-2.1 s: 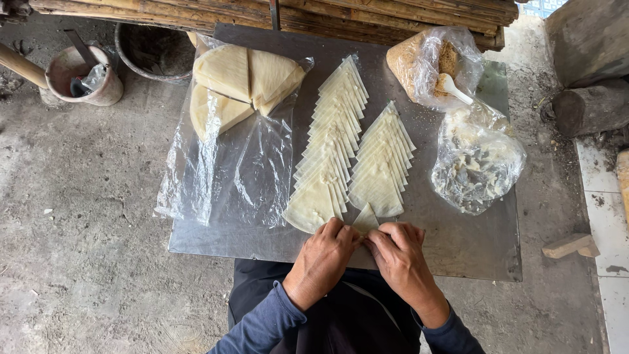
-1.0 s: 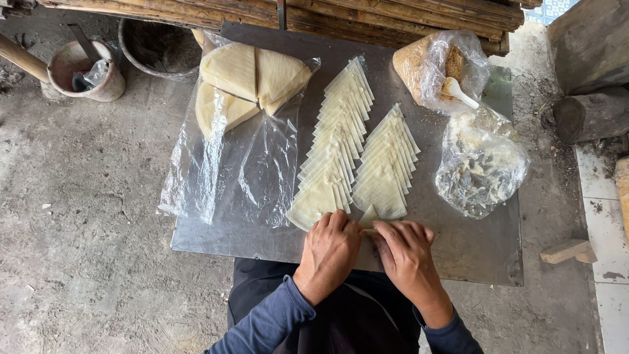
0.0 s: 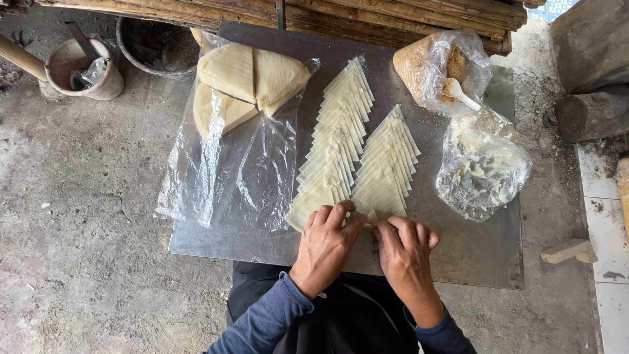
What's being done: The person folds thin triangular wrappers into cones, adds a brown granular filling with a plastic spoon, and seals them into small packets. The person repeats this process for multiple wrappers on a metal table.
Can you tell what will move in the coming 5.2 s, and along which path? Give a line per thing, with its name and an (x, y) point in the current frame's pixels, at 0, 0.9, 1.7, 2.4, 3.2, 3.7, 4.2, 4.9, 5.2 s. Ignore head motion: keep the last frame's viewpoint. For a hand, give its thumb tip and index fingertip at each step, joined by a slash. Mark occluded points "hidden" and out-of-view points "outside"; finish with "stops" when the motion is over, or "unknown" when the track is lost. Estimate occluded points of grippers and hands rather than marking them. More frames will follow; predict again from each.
thin triangular pastry wrapper: (371, 222) (369, 233) (373, 305) hidden hidden hidden hidden hidden hidden
thin triangular pastry wrapper: (311, 206) (311, 206) (311, 206) (311, 206) (319, 198) (352, 190) (378, 196) (365, 226) (364, 223)
left hand: (350, 233)/(363, 216) (353, 246)/(365, 222) (314, 259)/(311, 239) (293, 228)/(289, 216) (295, 219)/(289, 211) (304, 222)/(301, 207) (334, 237)/(333, 221) (343, 230)/(339, 222) (341, 230)/(336, 223)
right hand: (377, 233)/(379, 221) (366, 248)/(379, 218) (377, 312)/(376, 298) (349, 252)/(347, 246) (302, 238)/(309, 216) (363, 191)/(362, 187) (369, 222)/(369, 211) (381, 221)/(367, 205) (396, 196)/(393, 172)

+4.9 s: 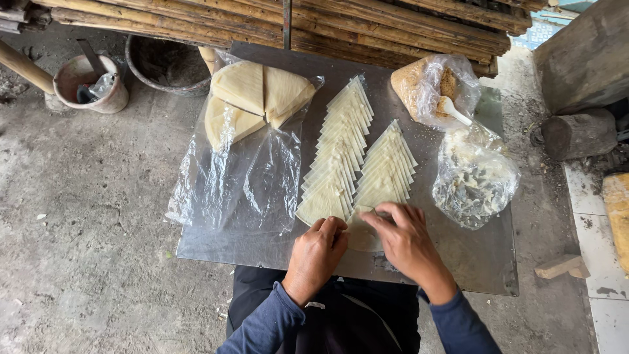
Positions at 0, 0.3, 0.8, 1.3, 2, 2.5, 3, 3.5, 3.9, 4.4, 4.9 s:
white plastic spoon: (452, 110) (452, 110) (452, 110) (448, 106) (470, 106) (383, 224) (376, 233) (377, 231) (421, 199) (447, 110) (450, 111)
right hand: (381, 228)/(368, 212) (395, 203)/(393, 180) (415, 184)/(406, 166) (458, 113)/(460, 107) (492, 121)/(485, 116) (413, 229)/(406, 225) (398, 249)/(396, 238) (398, 247)/(397, 237) (440, 213)/(441, 208) (452, 137)/(457, 113) (386, 248)/(385, 235)

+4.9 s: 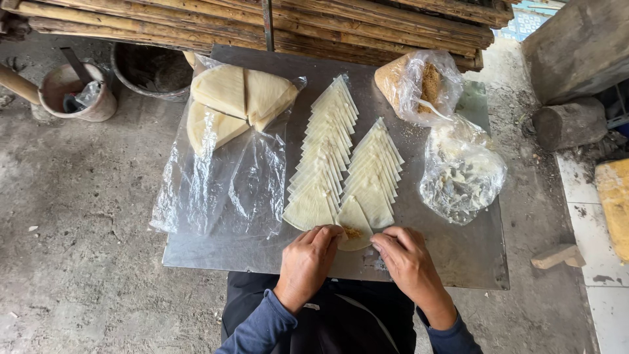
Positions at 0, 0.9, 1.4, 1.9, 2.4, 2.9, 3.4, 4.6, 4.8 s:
left hand: (340, 239)/(338, 232) (342, 246)/(347, 232) (340, 247)/(346, 232) (338, 257)/(343, 247) (340, 248)/(340, 238) (340, 255)/(342, 245) (339, 248)/(337, 242) (339, 236)/(335, 230) (337, 236)/(335, 228)
right hand: (375, 249)/(374, 237) (359, 248)/(356, 236) (356, 252)/(356, 238) (361, 257)/(356, 247) (361, 250)/(360, 239) (352, 257)/(352, 245) (350, 256)/(350, 247) (351, 243)/(353, 230) (355, 243)/(354, 232)

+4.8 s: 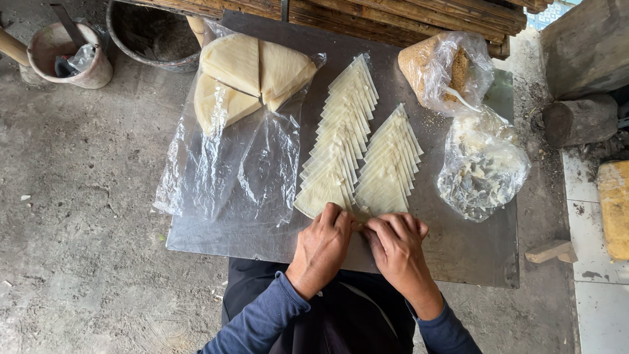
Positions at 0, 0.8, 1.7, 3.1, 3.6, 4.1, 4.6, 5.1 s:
thin triangular pastry wrapper: (360, 223) (363, 237) (363, 216) hidden hidden hidden hidden hidden
thin triangular pastry wrapper: (321, 195) (321, 195) (321, 195) (321, 195) (321, 195) (326, 184) (352, 173) (388, 201)
left hand: (351, 227)/(348, 218) (354, 243)/(349, 235) (350, 223)/(353, 208) (310, 217)/(304, 199) (305, 202)/(295, 198) (310, 200)/(300, 181) (315, 207)/(313, 196) (324, 222)/(320, 210)
right hand: (367, 234)/(367, 224) (370, 252)/(370, 237) (373, 228)/(372, 213) (363, 231)/(362, 232) (363, 311)/(355, 303) (311, 218)/(321, 195) (363, 168)/(360, 163) (397, 199)/(395, 189)

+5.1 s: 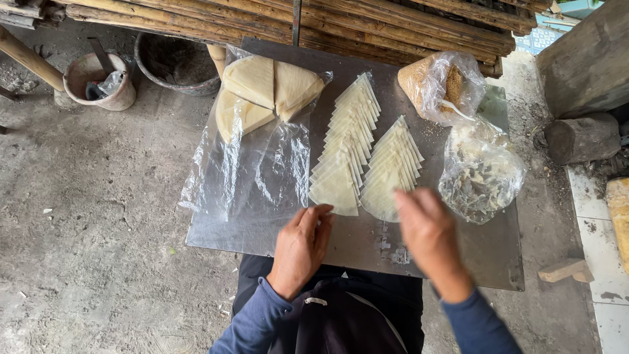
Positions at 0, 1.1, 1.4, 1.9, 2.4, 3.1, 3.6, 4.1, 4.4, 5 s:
thin triangular pastry wrapper: (391, 204) (376, 230) (375, 227) (375, 229) stops
white plastic spoon: (457, 110) (453, 107) (452, 102) (456, 94) (468, 99) (394, 226) (388, 236) (394, 234) (495, 121) (454, 104)
left hand: (332, 221)/(329, 210) (359, 235)/(357, 223) (359, 233)/(355, 223) (361, 234)/(361, 222) (358, 234)/(357, 228) (355, 234)/(351, 228) (351, 235)/(348, 228) (350, 234)/(347, 227) (352, 235)/(349, 229) (360, 232)/(357, 226)
right hand: (399, 201)/(397, 192) (459, 119)/(466, 106) (467, 116)/(467, 106) (471, 108)/(474, 105) (491, 113)/(487, 112) (423, 238)/(420, 233) (411, 255)/(410, 246) (419, 251)/(423, 244) (520, 157)/(511, 157) (406, 250)/(406, 230)

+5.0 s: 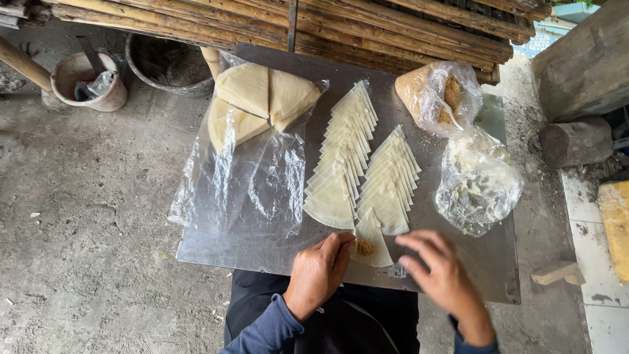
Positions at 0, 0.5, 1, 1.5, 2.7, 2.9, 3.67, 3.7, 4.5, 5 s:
thin triangular pastry wrapper: (370, 244) (368, 239) (365, 228) (366, 233) (368, 224) (369, 224) (366, 224) stops
left hand: (352, 245)/(349, 239) (357, 250)/(355, 242) (356, 252)/(356, 243) (352, 253)/(357, 242) (362, 248)/(358, 239) (360, 240)/(355, 231) (357, 240)/(355, 234) (357, 240)/(356, 234) (357, 232)/(352, 225) (355, 228)/(352, 220)
right hand: (399, 261)/(400, 240) (387, 258)/(384, 247) (367, 256)/(370, 243) (375, 256)/(374, 245) (372, 244)/(372, 236) (372, 243)/(372, 235) (366, 252)/(369, 239) (366, 252)/(369, 240) (366, 237)/(368, 226) (369, 234)/(370, 220)

